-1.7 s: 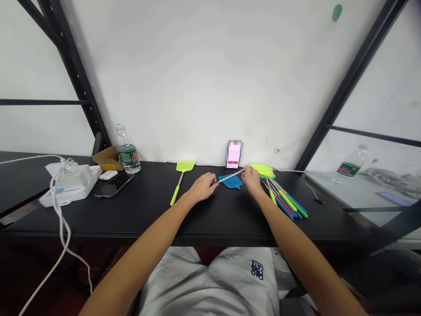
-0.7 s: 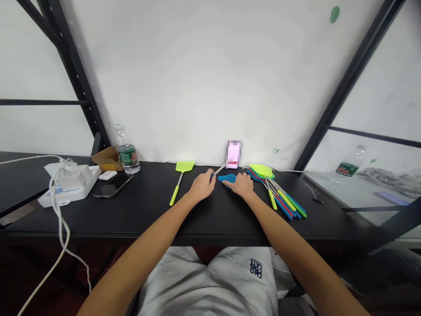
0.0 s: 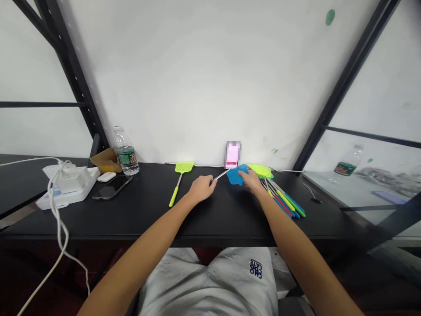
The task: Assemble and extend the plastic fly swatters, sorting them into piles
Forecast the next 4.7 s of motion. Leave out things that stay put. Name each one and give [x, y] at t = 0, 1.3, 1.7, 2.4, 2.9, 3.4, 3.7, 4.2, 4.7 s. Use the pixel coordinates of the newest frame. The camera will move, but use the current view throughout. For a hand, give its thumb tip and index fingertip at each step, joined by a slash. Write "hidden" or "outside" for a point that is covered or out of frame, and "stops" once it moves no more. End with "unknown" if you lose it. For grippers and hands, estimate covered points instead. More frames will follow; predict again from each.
blue fly swatter head: [237, 175] [243, 164] [244, 161] [247, 163] [246, 167] [246, 165] [246, 165] [249, 164] [249, 166]
right hand: [239, 171]/[241, 176] [236, 168]/[237, 173] [236, 167]/[234, 173] [237, 167]/[234, 171] [234, 170]/[235, 176] [234, 168]/[233, 174] [229, 170]/[235, 178] stops

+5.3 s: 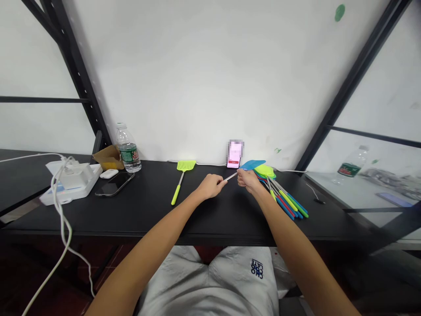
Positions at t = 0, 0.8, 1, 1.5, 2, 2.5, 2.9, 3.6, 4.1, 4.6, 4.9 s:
blue fly swatter head: [253, 164] [253, 165] [254, 165] [256, 163] [259, 162] [260, 160] [260, 161] [259, 161] [259, 162] [253, 164] [253, 165]
right hand: [235, 171]/[243, 175] [236, 172]/[244, 174] [237, 171]/[245, 174] [239, 169]/[248, 174] [243, 166]/[249, 174] [251, 161]/[250, 170] [250, 163]/[249, 171] [248, 163]/[248, 172] [247, 164]/[248, 173] [240, 166]/[240, 175] [239, 166]/[240, 176]

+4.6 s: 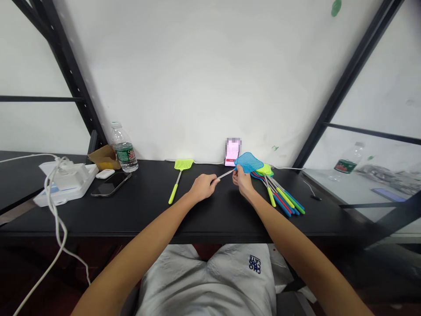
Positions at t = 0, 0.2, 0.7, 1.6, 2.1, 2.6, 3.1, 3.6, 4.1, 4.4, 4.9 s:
blue fly swatter head: [249, 162] [249, 163] [250, 159] [241, 145] [200, 136] [190, 159] [187, 162] stops
blue swatter handle with metal rod: [222, 176] [223, 176] [223, 175] [220, 167] [196, 174] [182, 194] [183, 195] [180, 197] [178, 192] [178, 188] [178, 188]
lime green fly swatter head: [264, 168] [264, 168] [264, 168] [264, 168] [264, 168] [264, 168] [255, 156] [208, 156] [207, 176] [227, 167] [235, 165]
lime green swatter handle: [285, 197] [285, 197] [285, 197] [285, 197] [285, 197] [285, 197] [285, 195] [257, 177] hidden hidden hidden
telescopic metal swatter rod: [272, 183] [272, 183] [272, 183] [272, 183] hidden hidden hidden [226, 166] [226, 169] [226, 171] [226, 175]
left hand: [219, 180]/[217, 185] [219, 181]/[216, 185] [221, 179]/[218, 184] [217, 173]/[216, 178] [199, 163]/[197, 173] [188, 177]/[184, 176] [188, 178]/[184, 176] [184, 178]/[183, 176] [188, 173]/[184, 170] [215, 178]/[216, 169] [223, 180]/[222, 182]
right hand: [236, 164]/[237, 174] [236, 164]/[237, 174] [231, 163]/[232, 173] [234, 164]/[233, 174] [263, 174]/[272, 172] [268, 177]/[272, 176] [265, 171]/[264, 169] [230, 171]/[223, 166] [215, 176]/[212, 175] [222, 171]/[221, 172] unknown

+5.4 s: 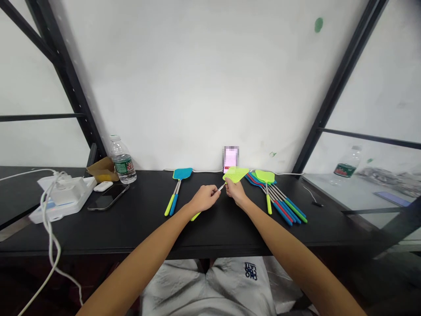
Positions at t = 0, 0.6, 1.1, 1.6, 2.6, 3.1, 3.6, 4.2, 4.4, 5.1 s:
lime green fly swatter head: [236, 174] [228, 178] [243, 172] [225, 183] [220, 189] stops
lime green swatter handle: [195, 217] [192, 223] [191, 220] [198, 217] [217, 189] [219, 187] [210, 186] [208, 190] stops
telescopic metal swatter rod: [221, 187] [210, 200] [214, 194] [203, 184] [228, 177] [236, 176] [238, 185] [237, 195] [237, 195] [238, 200]
left hand: [221, 192]/[217, 198] [219, 190]/[215, 198] [223, 185]/[217, 194] [208, 176]/[206, 184] [223, 191]/[220, 194] [220, 192]/[217, 198] [211, 189]/[207, 195] [209, 195]/[205, 195] stops
right hand: [223, 179]/[228, 184] [216, 183]/[222, 190] [230, 172]/[235, 181] [224, 187]/[233, 190] [221, 178]/[222, 184] [235, 170]/[233, 177] [238, 175]/[238, 184] [233, 188]/[238, 193] [233, 189]/[237, 193] [230, 192]/[238, 195]

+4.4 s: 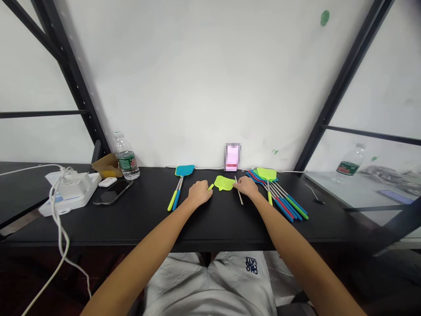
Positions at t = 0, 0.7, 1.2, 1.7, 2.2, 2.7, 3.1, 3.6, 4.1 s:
lime green swatter handle: [211, 187] [212, 186] [212, 187] [218, 185] [219, 185] [220, 184] hidden hidden hidden
telescopic metal swatter rod: [239, 191] [240, 196] [238, 194] [237, 177] [236, 176] [235, 177] [227, 180] [225, 177] [220, 181]
left hand: [211, 191]/[207, 191] [212, 191]/[208, 191] [212, 191]/[208, 191] [216, 188]/[215, 189] [217, 188]/[216, 189] [217, 186]/[217, 188] [220, 187]/[219, 191] [219, 184]/[218, 189] [216, 190]/[212, 192]
right hand: [235, 185]/[239, 189] [232, 188]/[240, 191] [235, 185]/[239, 190] [244, 170]/[243, 175] [244, 170]/[244, 173] [241, 169]/[241, 174] [230, 172]/[229, 177] [224, 175]/[222, 181] [223, 185]/[230, 180]

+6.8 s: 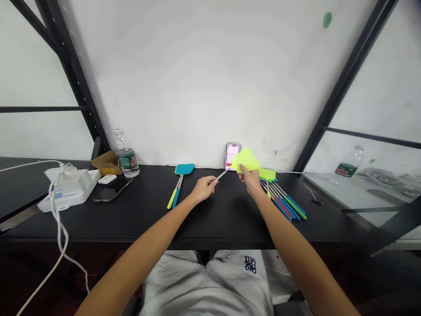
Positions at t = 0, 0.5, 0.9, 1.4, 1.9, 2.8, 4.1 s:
lime green fly swatter head: [245, 161] [245, 161] [245, 162] [242, 163] [244, 164] [254, 165] [269, 165]
telescopic metal swatter rod: [222, 174] [222, 175] [225, 176] [223, 176] [224, 176] [227, 177] [234, 176]
right hand: [240, 164]/[240, 171] [240, 165]/[240, 172] [237, 166]/[237, 173] [234, 168]/[234, 175] [230, 169]/[231, 178] [234, 168]/[242, 175] [258, 162]/[260, 169]

